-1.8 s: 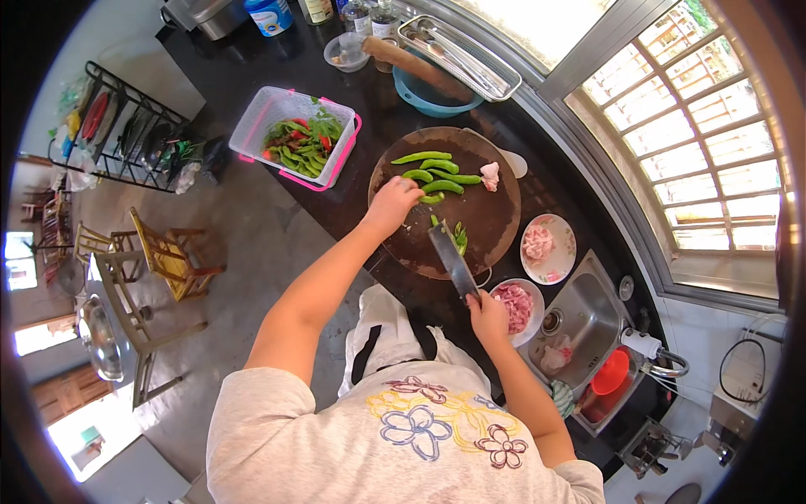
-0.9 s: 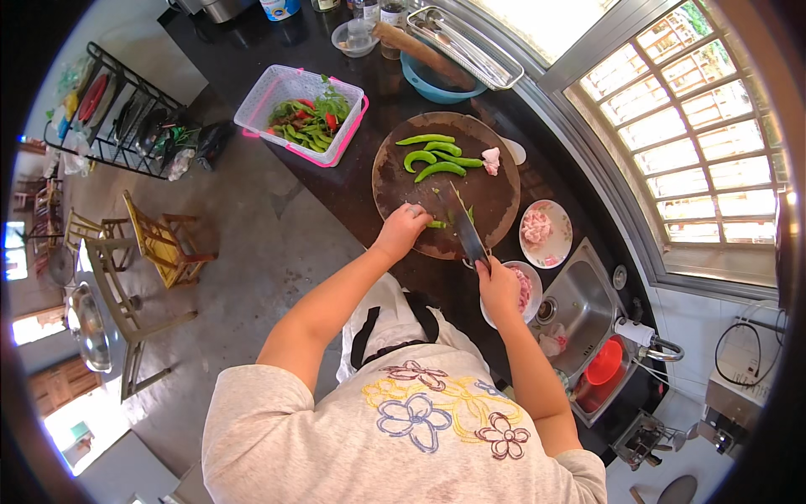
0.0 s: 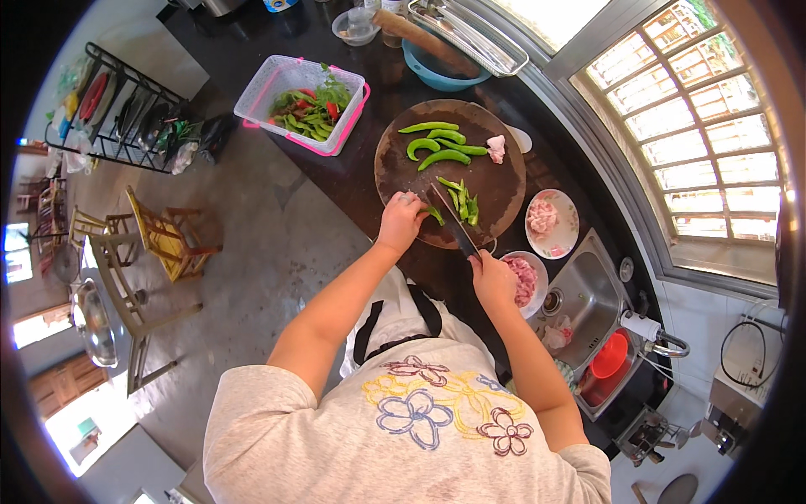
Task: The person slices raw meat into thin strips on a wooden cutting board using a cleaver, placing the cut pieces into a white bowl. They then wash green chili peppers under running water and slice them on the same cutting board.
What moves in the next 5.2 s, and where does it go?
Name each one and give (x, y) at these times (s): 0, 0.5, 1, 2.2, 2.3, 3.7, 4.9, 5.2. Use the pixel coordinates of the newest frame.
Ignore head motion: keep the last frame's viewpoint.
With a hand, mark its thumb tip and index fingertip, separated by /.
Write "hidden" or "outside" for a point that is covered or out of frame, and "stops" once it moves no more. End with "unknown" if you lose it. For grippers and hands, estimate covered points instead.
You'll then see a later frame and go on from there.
steel cleaver: (455, 223) (447, 211) (454, 217) (438, 200) (439, 201) (461, 197) (464, 227) (445, 236)
left hand: (425, 215)/(424, 208) (427, 216)/(426, 211) (432, 215)/(428, 210) (417, 219)/(426, 215) (418, 219)/(426, 216) (424, 211)/(430, 204) (438, 168)/(444, 159) (446, 167)/(452, 158)
right hand: (473, 257)/(481, 261) (462, 240)/(469, 242) (472, 249)/(478, 251) (460, 234)/(468, 236) (461, 235)/(469, 237) (476, 231)/(481, 233) (481, 263)/(486, 264) (473, 270)/(477, 269)

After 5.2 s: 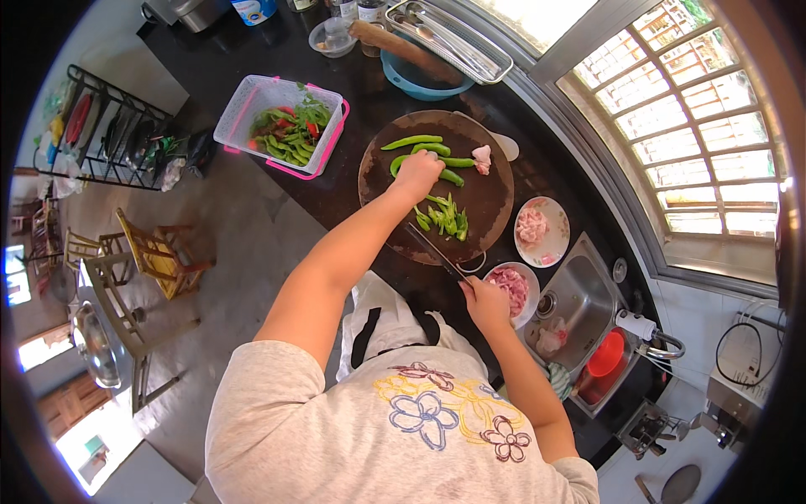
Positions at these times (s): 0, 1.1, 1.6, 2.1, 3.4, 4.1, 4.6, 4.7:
steel cleaver: (435, 251) (446, 234) (441, 225) (438, 221) (416, 209) (414, 216) (419, 217) (412, 213)
green chili pepper: (445, 174) (422, 223) (422, 223) (423, 226) (424, 228) stops
left hand: (434, 180)/(440, 170) (406, 228)/(415, 222) (406, 229)/(414, 223) (406, 231)/(414, 225) (409, 233)/(415, 227) (402, 236)/(413, 229) stops
right hand: (463, 284)/(468, 283) (471, 270)/(478, 271) (462, 258)/(468, 259) (459, 255)/(467, 256) (441, 244)/(449, 248) (441, 250)/(451, 253) (445, 250)/(453, 254) (439, 248)/(447, 252)

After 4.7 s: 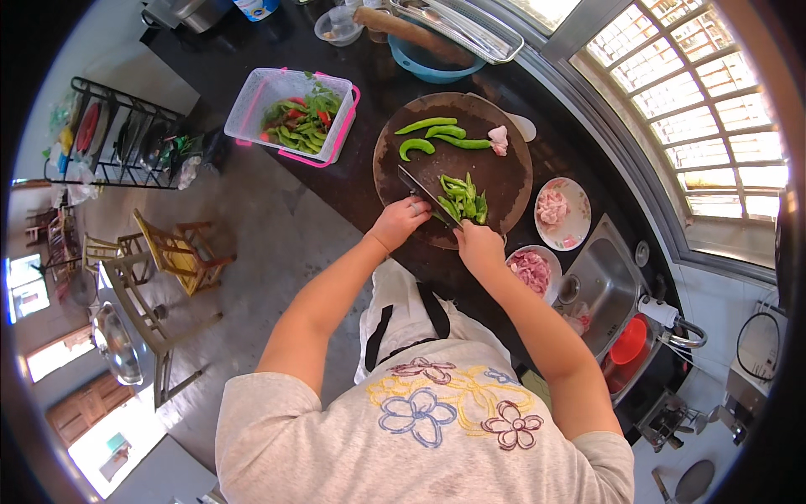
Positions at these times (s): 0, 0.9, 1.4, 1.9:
steel cleaver: (428, 197) (420, 191) (430, 202) (444, 192)

